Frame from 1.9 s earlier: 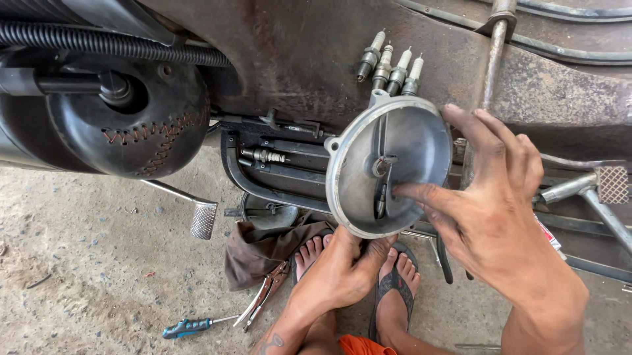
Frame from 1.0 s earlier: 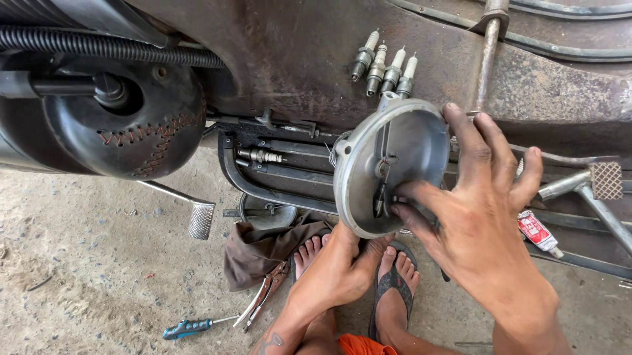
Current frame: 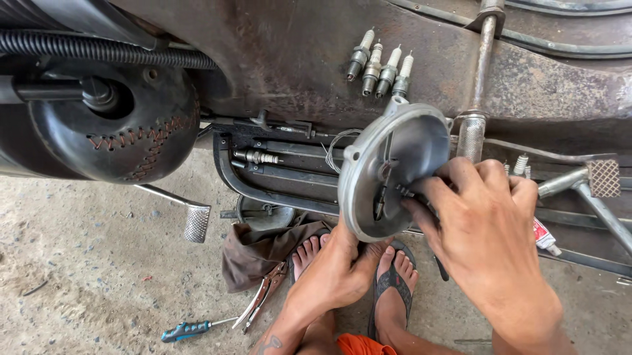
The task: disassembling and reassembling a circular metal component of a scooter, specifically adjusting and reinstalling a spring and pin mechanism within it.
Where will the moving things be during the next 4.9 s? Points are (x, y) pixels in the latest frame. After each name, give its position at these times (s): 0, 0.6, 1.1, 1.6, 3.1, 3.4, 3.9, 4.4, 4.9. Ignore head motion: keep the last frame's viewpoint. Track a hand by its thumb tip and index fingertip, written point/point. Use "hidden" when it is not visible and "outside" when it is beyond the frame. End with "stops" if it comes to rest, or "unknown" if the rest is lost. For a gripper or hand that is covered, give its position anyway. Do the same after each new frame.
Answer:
round aluminium clutch cover with lever: (394, 172) (390, 171) (388, 172) (384, 167) (305, 135) (300, 136) (296, 141) (293, 141) (305, 141)
small metal pin piece: (405, 191) (386, 171) (389, 172) (383, 169) (308, 134) (303, 134) (299, 137) (296, 138) (307, 137)
left hand: (386, 237)/(387, 211) (388, 240)/(394, 235) (392, 244)/(398, 241) (393, 242)/(386, 245) (348, 201)/(356, 217) (343, 205)/(356, 219) (339, 218)/(362, 222) (343, 213)/(361, 213) (348, 210)/(368, 218)
right hand: (406, 208)/(422, 194) (393, 178)/(405, 168) (389, 182)/(407, 168) (392, 179)/(402, 159) (360, 258)/(367, 285) (360, 258)/(360, 284) (368, 259)/(356, 291) (369, 250)/(359, 283) (357, 254)/(350, 273)

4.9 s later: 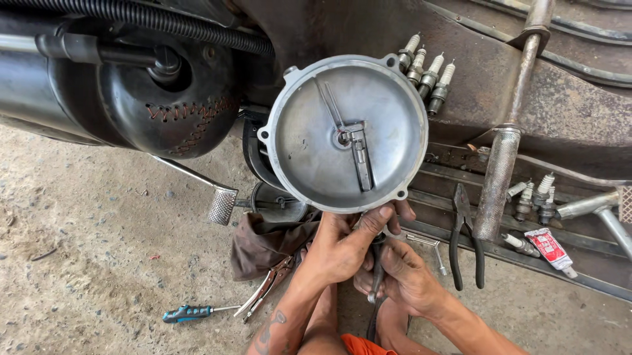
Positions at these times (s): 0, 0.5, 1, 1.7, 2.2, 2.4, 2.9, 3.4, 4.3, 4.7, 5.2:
round aluminium clutch cover with lever: (348, 134) (377, 140) (374, 141) (417, 168) (418, 196) (405, 201) (391, 209) (370, 176) (347, 161) (324, 159) (297, 284)
small metal pin piece: (351, 130) (380, 139) (376, 137) (417, 160) (413, 184) (407, 181) (390, 172) (371, 162) (354, 153) (334, 152) (308, 262)
left hand: (388, 205)/(405, 216) (344, 224)/(373, 193) (393, 203)/(405, 205) (410, 234)/(416, 212) (404, 247)/(404, 228) (400, 242)/(403, 225) (401, 249)/(406, 235) (399, 232)/(383, 257) (417, 235)/(421, 231) (432, 238)/(431, 247) (479, 331)/(450, 222)
right hand: (385, 251)/(373, 270) (385, 267)/(375, 287) (383, 253)/(374, 274) (378, 263)/(367, 261) (379, 256)/(377, 266) (380, 253)/(388, 281) (387, 254)/(389, 280) (386, 255)/(376, 279) (390, 250)/(385, 250) (418, 248)/(403, 265) (444, 318)/(426, 265)

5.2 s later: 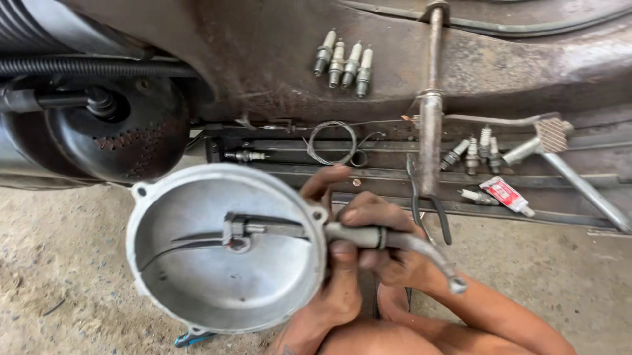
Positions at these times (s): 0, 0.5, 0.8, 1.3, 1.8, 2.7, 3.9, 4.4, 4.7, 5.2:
round aluminium clutch cover with lever: (227, 248) (277, 273) (288, 283) (307, 271) (297, 283) (300, 258) (291, 254) (285, 275) (291, 279) (298, 270)
black-handled pliers: (423, 197) (423, 197) (423, 197) (423, 197) (423, 197) (377, 251) (320, 236) (361, 177) (319, 212) (431, 210)
left hand: (353, 243)/(346, 174) outside/(332, 296) (312, 307)/(266, 205) (309, 251)/(315, 231) (291, 245)/(288, 253) (305, 249)/(301, 237) (286, 242)/(282, 238) (278, 232)/(265, 251) (278, 219)/(285, 241) (294, 236)/(287, 239)
right hand: (367, 257)/(351, 218) (310, 265)/(299, 239) (296, 267)/(292, 242) (342, 260)/(331, 229) (414, 238)/(474, 201) (400, 285)/(375, 255) (343, 264)/(347, 273) (360, 228)/(349, 222) (329, 251)/(328, 240) (372, 253)/(368, 209)

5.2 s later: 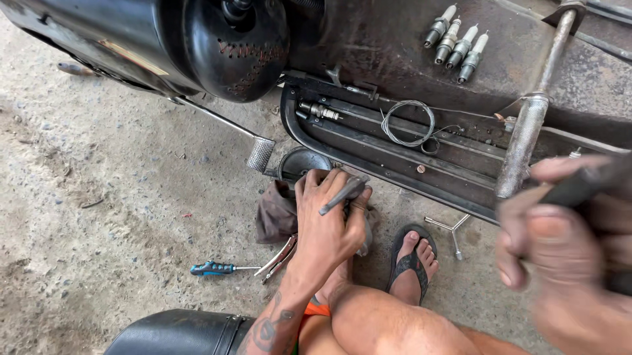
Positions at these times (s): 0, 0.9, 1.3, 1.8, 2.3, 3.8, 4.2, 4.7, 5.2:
round aluminium clutch cover with lever: (359, 227) (354, 216) (360, 220) (345, 223) (300, 244) (356, 238) (448, 196) (480, 189) (473, 195)
black-handled pliers: (588, 182) (556, 152) (475, 178) (422, 192) (379, 227) (378, 245) stops
left hand: (365, 193)/(355, 195) (356, 194)/(347, 195) (360, 192)/(352, 192) (349, 209)/(342, 209) (304, 222)/(296, 222) (336, 158)/(348, 175) (345, 153)/(392, 142) (372, 212)/(387, 187) (408, 231)/(429, 173)
right hand: (483, 217)/(481, 177) (469, 215)/(458, 212) (438, 220)/(440, 227) (415, 225)/(426, 243) (389, 243)/(402, 233) (412, 234)/(383, 207) (489, 201)/(488, 171) (500, 157)/(515, 147) (459, 165)/(474, 147)

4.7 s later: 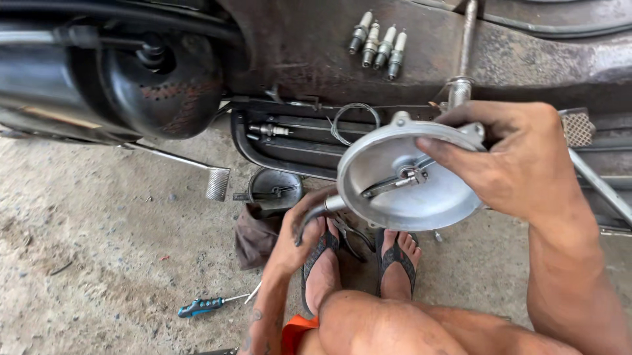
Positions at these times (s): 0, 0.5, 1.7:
round aluminium clutch cover with lever: (413, 177) (403, 185) (298, 130)
small metal pin piece: (415, 175) (405, 179) (297, 119)
left hand: (323, 221)/(338, 192) (351, 233)/(365, 172) (270, 163)/(262, 144)
right hand: (417, 146)/(429, 134) (382, 161)/(395, 140) (417, 195)/(375, 200)

